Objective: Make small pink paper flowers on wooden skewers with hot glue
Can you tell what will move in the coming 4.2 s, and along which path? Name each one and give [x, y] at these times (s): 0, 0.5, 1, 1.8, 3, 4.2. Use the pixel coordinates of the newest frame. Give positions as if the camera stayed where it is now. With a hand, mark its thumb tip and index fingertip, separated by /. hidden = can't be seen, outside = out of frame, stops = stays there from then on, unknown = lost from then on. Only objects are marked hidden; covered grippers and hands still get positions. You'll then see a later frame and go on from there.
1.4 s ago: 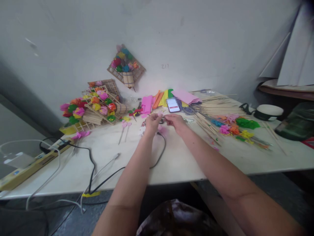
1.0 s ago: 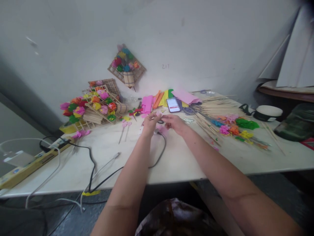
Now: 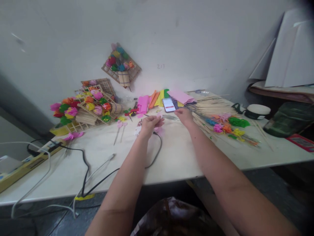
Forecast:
pink paper flower on a wooden skewer: [158, 117] [157, 115] [156, 115] [156, 116] [160, 117] [166, 121]
left hand: [162, 116]/[161, 118] [159, 115]/[157, 118] [158, 115]/[157, 118] [158, 116]/[156, 118] [161, 118]/[160, 119] [166, 124]/[166, 125]
right hand: [174, 112]/[173, 112] [173, 120]/[174, 120] [175, 118]/[175, 118] [176, 115]/[176, 117] [164, 118]/[169, 119] [163, 114]/[165, 115]

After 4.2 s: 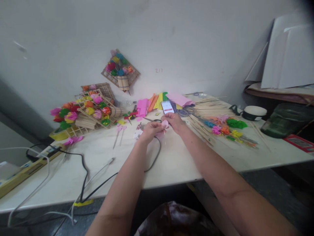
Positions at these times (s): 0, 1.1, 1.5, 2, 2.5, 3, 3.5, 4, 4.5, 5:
pink paper flower on a wooden skewer: [165, 124] [151, 117] [150, 116] [149, 116] [150, 116] [156, 123] [159, 122] [161, 121] [148, 114] [125, 110]
left hand: [165, 127]/[165, 128] [153, 118]/[152, 119] [152, 118]/[150, 120] [152, 119]/[151, 119] [152, 118]/[151, 120] [155, 120]/[155, 120] [162, 124]/[162, 125] [162, 124]/[162, 124] [150, 118]/[150, 118] [129, 113]/[128, 114]
right hand: [162, 118]/[163, 118] [159, 124]/[160, 125] [158, 128]/[159, 129] [158, 130]/[159, 130] [158, 131]/[159, 131] [162, 117]/[161, 122] [158, 118]/[159, 121] [158, 117]/[161, 119] [159, 116]/[162, 122] [144, 136]/[144, 130]

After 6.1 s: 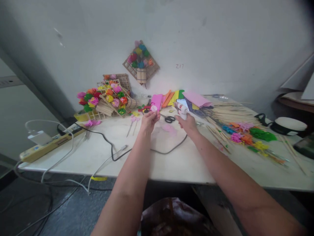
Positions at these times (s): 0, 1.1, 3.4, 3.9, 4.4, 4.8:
pink paper flower on a wooden skewer: [154, 109] [160, 114] [160, 115] [160, 114] [161, 113] [164, 114]
white hot glue gun with black cord: [182, 109] [177, 114] hidden [176, 115] [177, 108] [178, 103]
left hand: [157, 112]/[156, 112] [162, 117]/[162, 117] [163, 117]/[162, 117] [162, 116]/[161, 117] [163, 117]/[163, 117] [166, 118]/[165, 119]
right hand: [176, 116]/[178, 116] [172, 119]/[175, 127] unknown

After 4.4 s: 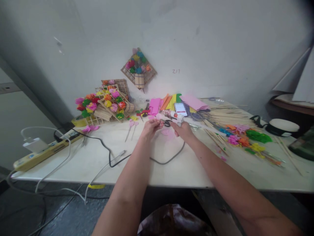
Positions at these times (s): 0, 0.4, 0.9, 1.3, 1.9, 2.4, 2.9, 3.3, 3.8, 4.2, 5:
pink paper flower on a wooden skewer: [159, 117] [162, 118] [163, 118] [162, 117] [157, 115] [139, 110] [155, 113] [160, 115] [161, 117] [162, 115] [161, 114]
white hot glue gun with black cord: [175, 112] [176, 107] [174, 108] [174, 109] [175, 111] [159, 125] [159, 131] [166, 133] stops
left hand: [161, 121]/[161, 121] [164, 122]/[163, 123] [164, 122]/[163, 122] [164, 121]/[163, 122] [159, 119]/[158, 119] [142, 113]/[141, 113] [156, 117]/[155, 117] [161, 119]/[160, 120] [164, 121]/[164, 121] [164, 119]/[162, 120] [163, 118]/[161, 118]

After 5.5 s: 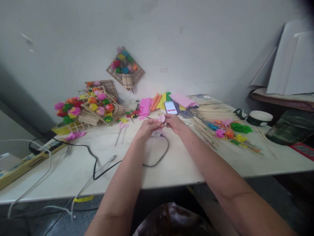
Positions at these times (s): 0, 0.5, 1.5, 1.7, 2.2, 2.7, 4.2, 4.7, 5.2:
pink paper flower on a wooden skewer: [162, 119] [164, 121] [160, 118] [155, 114] [152, 113] [147, 113] [146, 112] [146, 112] [133, 111]
white hot glue gun with black cord: [156, 134] [156, 134] [156, 134] [156, 134] [156, 134] [156, 134] [156, 134] [156, 134] [144, 132]
left hand: [161, 124]/[161, 123] [164, 126]/[163, 125] [160, 122]/[159, 122] [157, 119]/[155, 119] [154, 118]/[152, 118] [150, 116]/[149, 116] [149, 116]/[148, 116] [149, 116]/[148, 116] [137, 113]/[135, 114]
right hand: [161, 121]/[161, 119] [163, 118]/[163, 116] [162, 115]/[162, 117] [159, 120]/[161, 123] [155, 126]/[158, 129] [156, 127]/[159, 128] [153, 131]/[157, 131] [152, 131]/[155, 131] [156, 131]/[154, 128]

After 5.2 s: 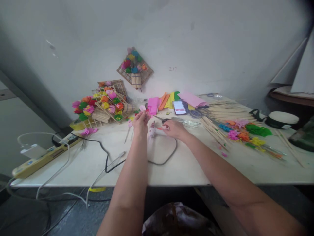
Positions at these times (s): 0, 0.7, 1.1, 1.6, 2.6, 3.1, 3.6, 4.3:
pink paper flower on a wooden skewer: [142, 109] [131, 110] [150, 112] [152, 113] stops
white hot glue gun with black cord: [153, 130] [164, 123] [174, 109] [173, 112] stops
left hand: [146, 111]/[144, 112] [135, 113]/[133, 112] [152, 115]/[151, 116] [154, 117]/[153, 118] stops
right hand: [164, 129]/[162, 127] [168, 125]/[168, 119] [170, 119]/[170, 117] [168, 115]/[170, 122] [167, 118]/[171, 122] [167, 118]/[170, 119] stops

